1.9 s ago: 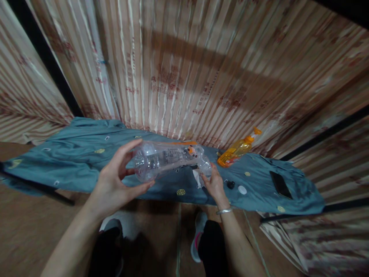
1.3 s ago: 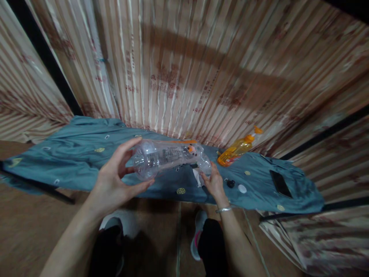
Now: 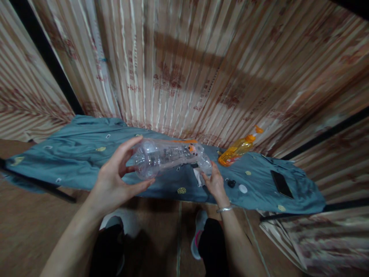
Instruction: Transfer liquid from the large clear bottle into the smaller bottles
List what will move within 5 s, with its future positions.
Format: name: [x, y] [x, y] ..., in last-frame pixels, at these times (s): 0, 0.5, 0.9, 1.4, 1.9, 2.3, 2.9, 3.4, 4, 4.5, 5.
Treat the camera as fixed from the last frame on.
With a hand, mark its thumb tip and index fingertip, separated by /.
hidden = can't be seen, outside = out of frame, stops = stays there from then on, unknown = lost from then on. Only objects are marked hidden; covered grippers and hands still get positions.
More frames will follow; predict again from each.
left hand: [153, 178]/[143, 139] [153, 176]/[142, 138] [153, 175]/[141, 137] [151, 173]/[139, 136] [153, 172]/[138, 134] [154, 171]/[138, 135] [151, 171]/[135, 134] [152, 170]/[136, 134] [151, 169]/[137, 135] [151, 168]/[134, 134] [150, 166]/[136, 136]

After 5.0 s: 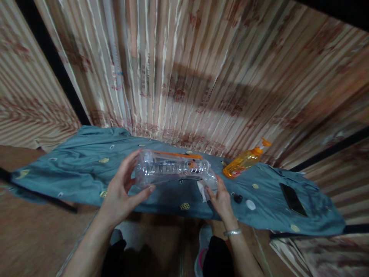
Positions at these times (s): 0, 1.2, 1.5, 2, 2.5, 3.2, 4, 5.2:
left hand: [154, 184]/[140, 152] [153, 185]/[136, 151] [152, 183]/[138, 155] [152, 184]/[138, 155] [154, 185]/[139, 155] [155, 186]/[139, 155] [157, 187]/[141, 156] [160, 191]/[142, 152]

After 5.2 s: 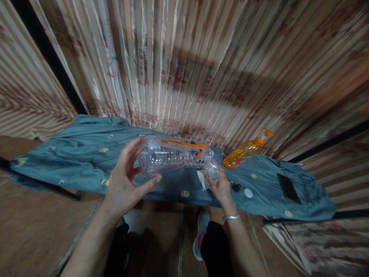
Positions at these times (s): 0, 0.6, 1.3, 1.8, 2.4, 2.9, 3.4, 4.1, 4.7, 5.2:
left hand: [161, 178]/[141, 139] [160, 176]/[139, 139] [163, 176]/[143, 139] [162, 176]/[143, 139] [162, 176]/[143, 139] [160, 175]/[143, 139] [159, 173]/[143, 140] [157, 172]/[142, 139] stops

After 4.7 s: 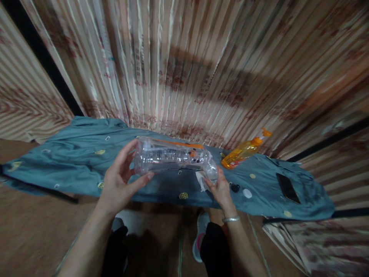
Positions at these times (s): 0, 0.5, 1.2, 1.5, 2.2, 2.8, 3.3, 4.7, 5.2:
left hand: [153, 174]/[138, 141] [154, 173]/[138, 140] [153, 169]/[139, 139] [154, 170]/[140, 139] [154, 173]/[140, 140] [156, 174]/[141, 142] [157, 175]/[142, 142] [157, 176]/[141, 141] [160, 172]/[143, 141]

